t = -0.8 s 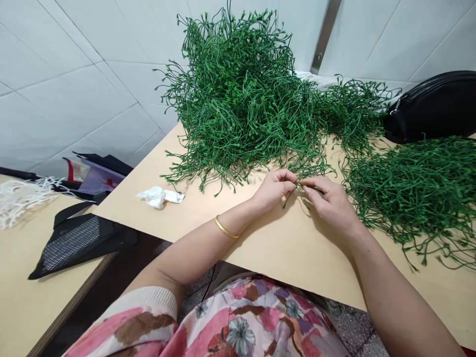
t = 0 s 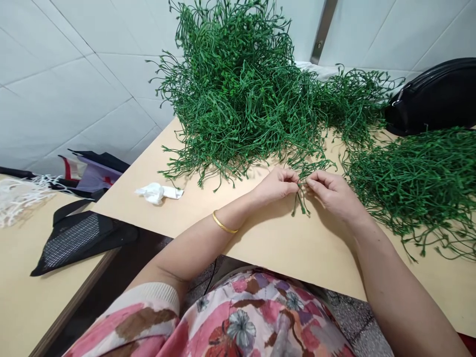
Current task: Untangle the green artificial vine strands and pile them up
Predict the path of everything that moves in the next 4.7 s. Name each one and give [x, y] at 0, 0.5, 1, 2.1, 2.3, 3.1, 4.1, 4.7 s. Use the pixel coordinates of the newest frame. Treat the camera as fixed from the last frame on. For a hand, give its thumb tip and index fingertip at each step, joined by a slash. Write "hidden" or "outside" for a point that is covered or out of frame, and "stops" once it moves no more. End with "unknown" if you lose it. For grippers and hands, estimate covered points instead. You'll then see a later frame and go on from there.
green artificial vine strand: [300, 192] [299, 190] [297, 184] [284, 199] [307, 184] hidden hidden hidden
small tangle of green vine strands: [309, 166] [309, 166] [309, 166] [309, 166] [309, 166] [305, 171] [297, 168] [324, 170]
left hand: [299, 190]/[298, 191] [299, 192]/[295, 192] [299, 175]/[292, 185] [289, 172]/[287, 173] [290, 171]/[287, 173] [290, 178]/[294, 180] [294, 172]/[288, 170] [300, 166]/[296, 177]
right hand: [306, 182]/[307, 189] [300, 185]/[299, 189] [303, 189]/[299, 191] [285, 201]/[286, 210] [309, 186]/[306, 190] [314, 173]/[314, 170] [303, 185]/[299, 179] [337, 162]/[334, 159]

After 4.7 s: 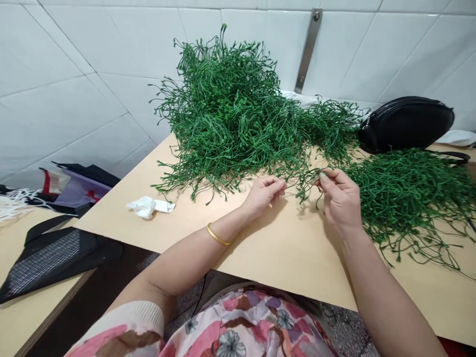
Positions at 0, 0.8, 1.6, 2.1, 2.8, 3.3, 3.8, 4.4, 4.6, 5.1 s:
small tangle of green vine strands: [306, 184] [281, 205] [284, 205] [280, 205] [281, 205] [280, 206] stops
left hand: [287, 181]/[284, 191] [289, 193]/[285, 196] [290, 194]/[288, 197] [289, 191]/[286, 195] [285, 194]/[287, 195] [286, 197]/[289, 196] [286, 195]/[287, 193] [287, 199]/[285, 199] [286, 196]/[288, 198] [285, 201]/[285, 204]
right hand: [318, 178]/[316, 175] [295, 192]/[295, 194] [297, 198]/[297, 195] [297, 192]/[297, 194] [290, 200]/[287, 194] [293, 197]/[289, 190] [292, 196]/[293, 196] [291, 202]/[291, 200] [290, 199]/[292, 201] [288, 197]/[292, 201]

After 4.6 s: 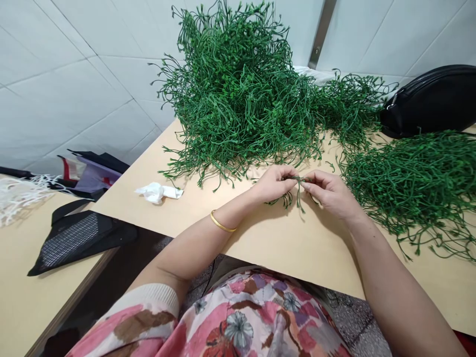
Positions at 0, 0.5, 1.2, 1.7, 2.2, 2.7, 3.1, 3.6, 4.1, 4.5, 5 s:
small tangle of green vine strands: [290, 194] [290, 195] [285, 188] [289, 187] [291, 193] [285, 185] [288, 192] [293, 182] [307, 190] [298, 184] [302, 187]
green artificial vine strand: hidden hidden hidden [323, 179] [313, 182] [316, 215] hidden hidden hidden hidden hidden
left hand: [295, 184]/[297, 185] [295, 188]/[294, 192] [293, 173]/[289, 178] [298, 172]/[290, 176] [300, 178]/[295, 186] [291, 178]/[289, 184] [296, 167]/[290, 176] [291, 157]/[288, 173] [309, 179]/[306, 175] [299, 173]/[294, 174] [290, 159]/[293, 159]
right hand: [300, 186]/[302, 188] [298, 184]/[302, 188] [313, 180]/[322, 186] [302, 178]/[305, 183] [298, 182]/[302, 191] [311, 207]/[319, 221] [407, 160]/[428, 152] [299, 177]/[299, 179] [310, 170]/[309, 172] [309, 171]/[309, 179] [309, 173]/[311, 179]

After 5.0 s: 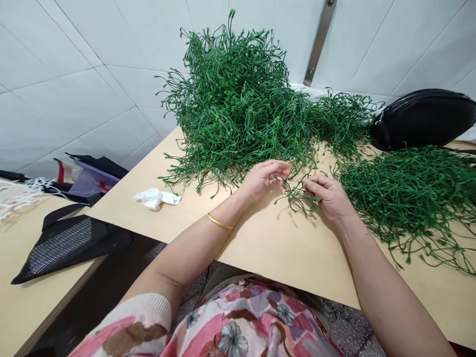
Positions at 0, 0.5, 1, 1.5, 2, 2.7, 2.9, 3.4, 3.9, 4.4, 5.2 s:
small tangle of green vine strands: [298, 195] [287, 198] [283, 202] [280, 204] [280, 206] [281, 206] [280, 205] [281, 206] [282, 208] [279, 207] [274, 199]
green artificial vine strand: hidden hidden hidden hidden hidden hidden hidden hidden hidden [296, 208] [312, 197]
left hand: [286, 169]/[290, 169] [295, 186]/[292, 186] [301, 186]/[293, 190] [296, 184]/[285, 189] [291, 189]/[286, 192] [293, 187]/[284, 191] [293, 185]/[282, 189] [293, 195]/[291, 194] [288, 195]/[286, 196] [288, 199]/[285, 198] [285, 175]/[276, 181]
right hand: [304, 182]/[306, 188] [298, 191]/[299, 193] [295, 195]/[298, 191] [294, 191]/[293, 184] [288, 197]/[291, 192] [295, 194]/[293, 192] [295, 193]/[291, 190] [297, 191]/[292, 198] [294, 192]/[289, 196] [293, 192]/[296, 201] [305, 184]/[311, 197]

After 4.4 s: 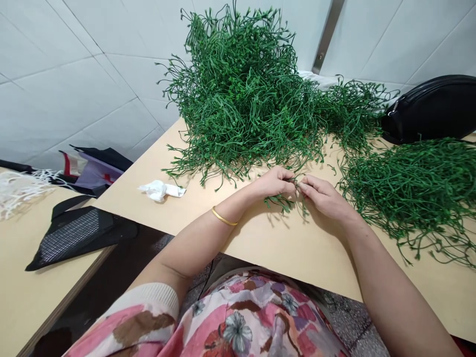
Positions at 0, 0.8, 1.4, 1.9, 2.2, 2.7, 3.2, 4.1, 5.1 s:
small tangle of green vine strands: [284, 200] [279, 192] [288, 198] [289, 199] [291, 198] [290, 197] [295, 200] [309, 182] [303, 193]
green artificial vine strand: [302, 201] [319, 190] [329, 187] [337, 185] hidden hidden hidden hidden hidden
left hand: [294, 193]/[291, 192] [290, 168]/[282, 174] [301, 179]/[290, 185] [300, 177]/[292, 183] [304, 179]/[293, 187] [306, 173]/[292, 184] [299, 171]/[293, 185] [301, 170]/[290, 183] [310, 184]/[304, 189]
right hand: [299, 186]/[301, 195] [312, 177]/[318, 190] [299, 180]/[295, 177] [342, 174]/[341, 182] [438, 176]/[466, 164] [293, 195]/[291, 186] [303, 188]/[296, 184] [326, 179]/[323, 176] [316, 177]/[320, 174]

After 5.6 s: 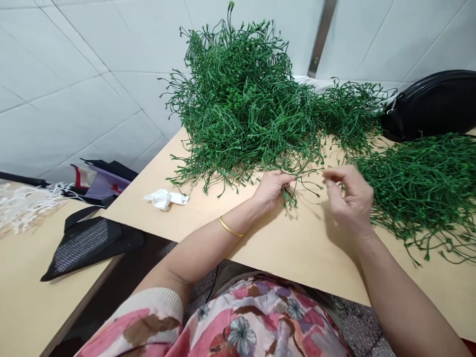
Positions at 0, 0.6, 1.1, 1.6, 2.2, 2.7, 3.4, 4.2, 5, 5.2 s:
small tangle of green vine strands: [293, 190] [298, 196] [301, 204] [302, 204] [299, 204] [305, 198] [404, 150] [406, 163] hidden hidden
green artificial vine strand: hidden hidden hidden hidden hidden hidden hidden [289, 171] [315, 188] [311, 189]
left hand: [297, 178]/[286, 181] [305, 183]/[300, 184] [308, 188]/[303, 193] [305, 190]/[302, 196] [308, 181]/[298, 191] [303, 172]/[298, 185] [307, 173]/[303, 188] [278, 179]/[280, 183] [316, 180]/[318, 184] [315, 182]/[315, 187]
right hand: [327, 183]/[320, 177] [303, 182]/[308, 194] [304, 194]/[317, 205] [307, 200]/[311, 208] [303, 195]/[314, 206] [322, 208]/[331, 221] [405, 141]/[391, 154] [415, 149]/[405, 159] [321, 184]/[316, 183] [320, 185]/[315, 188]

